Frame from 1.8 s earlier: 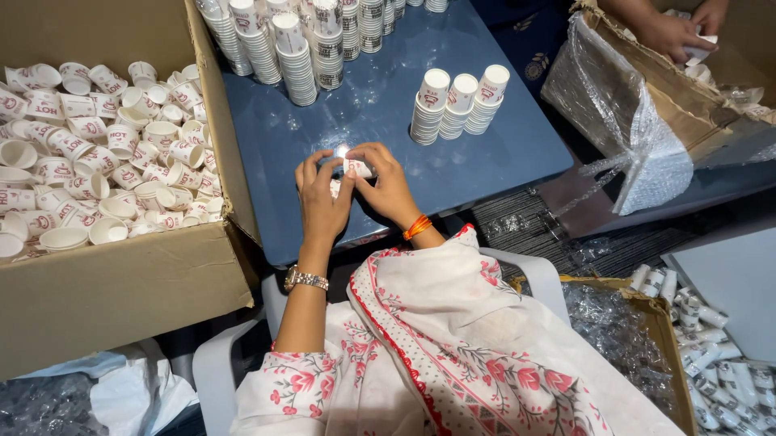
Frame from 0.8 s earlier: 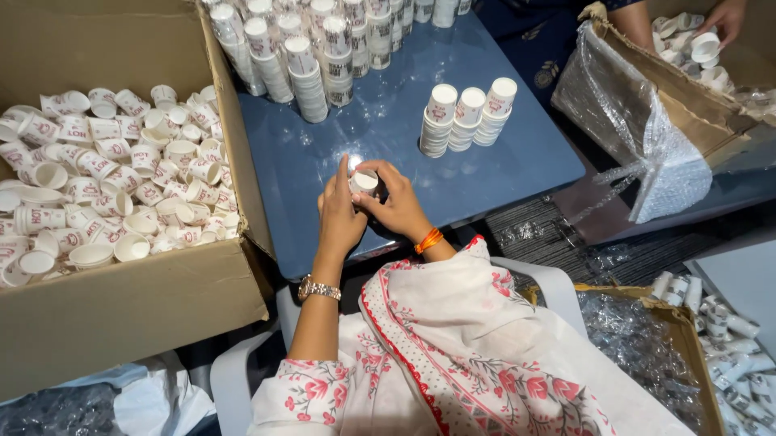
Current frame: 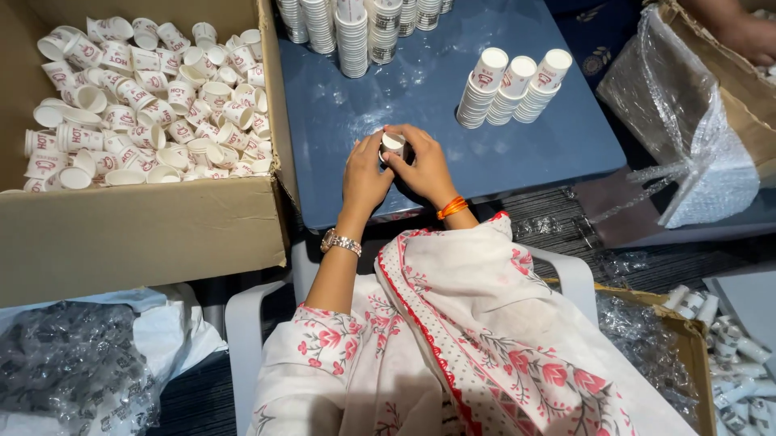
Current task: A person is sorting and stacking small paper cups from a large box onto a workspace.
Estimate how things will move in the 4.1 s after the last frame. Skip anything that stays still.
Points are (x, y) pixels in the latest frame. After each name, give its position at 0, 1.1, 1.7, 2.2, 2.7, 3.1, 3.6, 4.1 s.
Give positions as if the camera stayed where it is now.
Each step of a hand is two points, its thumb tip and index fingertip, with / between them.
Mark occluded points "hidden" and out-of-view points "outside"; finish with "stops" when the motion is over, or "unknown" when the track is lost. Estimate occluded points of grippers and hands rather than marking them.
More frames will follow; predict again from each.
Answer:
stack of white paper cups: (392, 145) (400, 139) (393, 138) (372, 134) (373, 122) (371, 123) (378, 127) (367, 55)
left hand: (394, 162)/(384, 130) (394, 158)/(391, 135) (308, 100)/(305, 60) (196, 112)/(188, 102) (259, 155)/(245, 120) (254, 151)/(250, 129) (220, 102)/(210, 89) (379, 84)/(376, 90)
right hand: (386, 155)/(387, 128) (398, 151)/(392, 116) (389, 153)/(398, 105) (358, 143)/(360, 114) (361, 132)/(362, 106) (360, 132)/(360, 106) (364, 133)/(365, 112) (367, 86)/(381, 23)

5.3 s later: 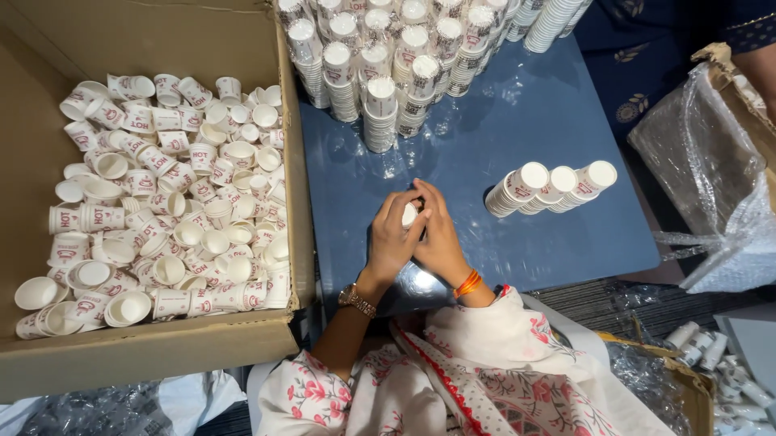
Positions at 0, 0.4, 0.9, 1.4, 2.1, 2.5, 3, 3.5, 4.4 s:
stack of white paper cups: (410, 217) (398, 219) (395, 220) (398, 215) (390, 209) (391, 208) (394, 212) (405, 206) (395, 207)
white paper cup with red print: hidden hidden hidden hidden (240, 96) (211, 64) (400, 143) (402, 197) hidden
left hand: (429, 211)/(416, 194) (402, 230)/(385, 180) (181, 90)/(180, 69) (241, 122)/(229, 104) (253, 105)/(233, 101) (229, 85)/(196, 50) (418, 163)/(394, 120) (401, 209)/(396, 184) (256, 183)/(243, 143)
right hand: (398, 228)/(409, 189) (396, 232)/(398, 184) (391, 230)/(397, 193) (392, 229)/(395, 191) (385, 225)/(390, 190) (382, 224)/(389, 190) (387, 225)/(394, 193) (399, 216)/(410, 189) (385, 225)/(400, 195)

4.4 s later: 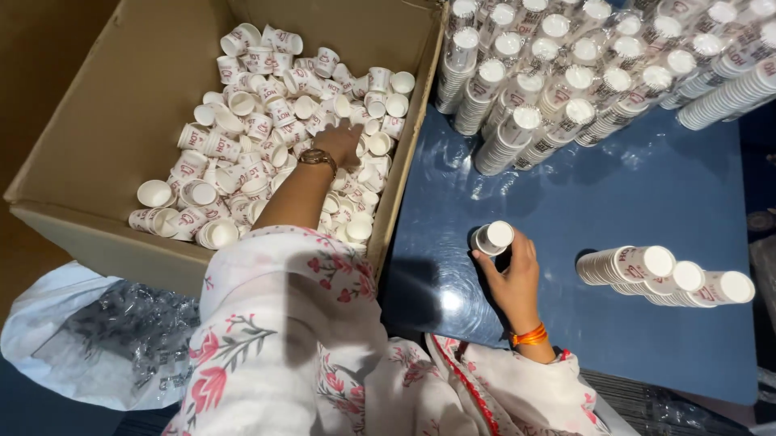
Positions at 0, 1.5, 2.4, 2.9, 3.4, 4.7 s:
stack of white paper cups: (491, 239) (482, 239) (484, 241) (477, 225) (476, 220) (497, 248)
white paper cup with red print: hidden hidden (520, 233) (494, 226) hidden hidden
left hand: (357, 164)/(359, 124) (354, 130)/(352, 128) (468, 195)/(498, 150) (328, 102)/(323, 76) (322, 120)/(325, 103) (460, 203)/(455, 189)
right hand: (472, 251)/(499, 227) (465, 253)/(489, 225) (507, 237)/(548, 204) (474, 228)/(500, 207) (460, 228)/(483, 200) (520, 246)/(553, 221)

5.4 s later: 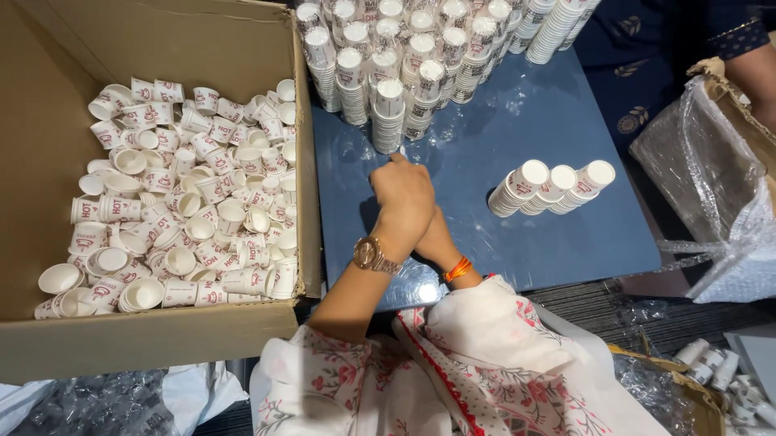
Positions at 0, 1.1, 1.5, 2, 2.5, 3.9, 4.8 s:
stack of white paper cups: hidden (402, 199) (403, 203) (400, 203) (399, 202) (438, 186) (435, 197)
white paper cup with red print: hidden hidden hidden hidden (239, 151) (392, 215) (438, 183)
nested white paper cups with red print: hidden hidden hidden hidden hidden (380, 180) (335, 165)
left hand: (416, 183)/(406, 182) (188, 96)/(165, 79) (202, 114)/(185, 114) (200, 119)/(178, 108) (250, 139)/(238, 134) (386, 187)/(372, 157) (451, 190)/(435, 169)
right hand: (390, 220)/(396, 192) (382, 213)/(395, 187) (384, 215)/(396, 187) (383, 218)/(393, 186) (381, 218)/(391, 185) (450, 214)/(471, 186) (427, 227)/(438, 196)

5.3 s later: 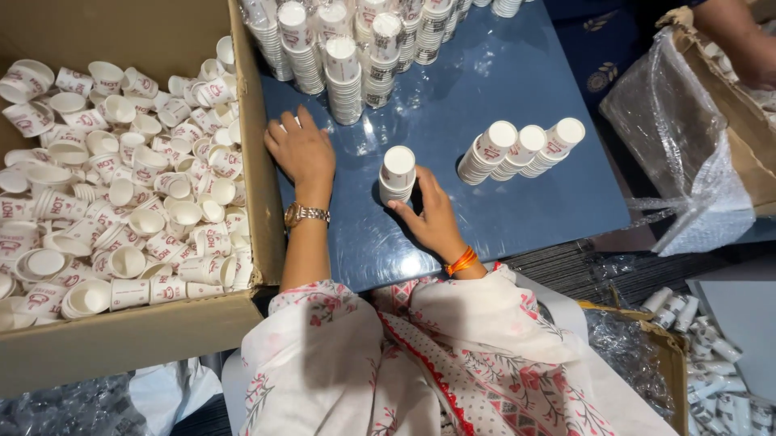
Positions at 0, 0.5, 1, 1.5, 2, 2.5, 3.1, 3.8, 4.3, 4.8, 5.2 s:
stack of white paper cups: (396, 177) (403, 170) (430, 167) (456, 150) (456, 150) (466, 151) (457, 150) stops
nested white paper cups with red print: (291, 124) (321, 172) (390, 182) (386, 175) (451, 194) (477, 128) (467, 129) (506, 123) (577, 148) (564, 155) (558, 163)
left hand: (322, 131)/(300, 107) (345, 160)/(315, 145) (408, 179)/(391, 165) (411, 170)/(388, 155) (436, 215)/(449, 163) (481, 153)/(458, 93) (468, 166)/(459, 125) (469, 169)/(453, 127) (466, 175)/(442, 129) (460, 173)/(443, 136) (472, 168)/(449, 123)
right hand: (391, 201)/(408, 166) (412, 206)/(434, 169) (417, 191)/(442, 164) (493, 204)/(492, 192) (433, 210)/(460, 173) (463, 142)/(488, 106) (454, 144)/(478, 116) (483, 141)/(510, 118) (563, 157)/(599, 143) (550, 164)/(585, 150) (545, 171)/(577, 155)

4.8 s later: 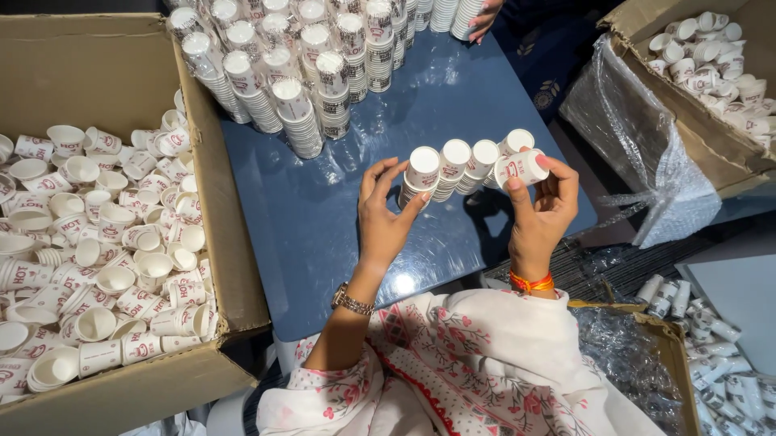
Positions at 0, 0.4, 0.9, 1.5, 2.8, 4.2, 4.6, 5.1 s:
nested white paper cups with red print: (520, 170) (516, 177) (504, 177) (516, 178) (482, 186) (505, 198) (481, 206) (466, 196)
white paper cup with red print: hidden hidden (419, 168) (397, 154) (432, 203) hidden hidden hidden
left hand: (428, 197)/(407, 164) (438, 190)/(409, 151) (437, 185)/(411, 158) (415, 168)/(393, 144) (440, 225)/(423, 175) (439, 193)/(415, 164) (441, 194)/(415, 162) (433, 196)/(408, 160)
right hand: (511, 179)/(541, 160) (508, 185)/(535, 167) (497, 186)/(525, 162) (508, 184)/(535, 163) (468, 213)/(474, 175) (479, 184)/(490, 166) (458, 196)/(478, 151) (450, 196)/(457, 144)

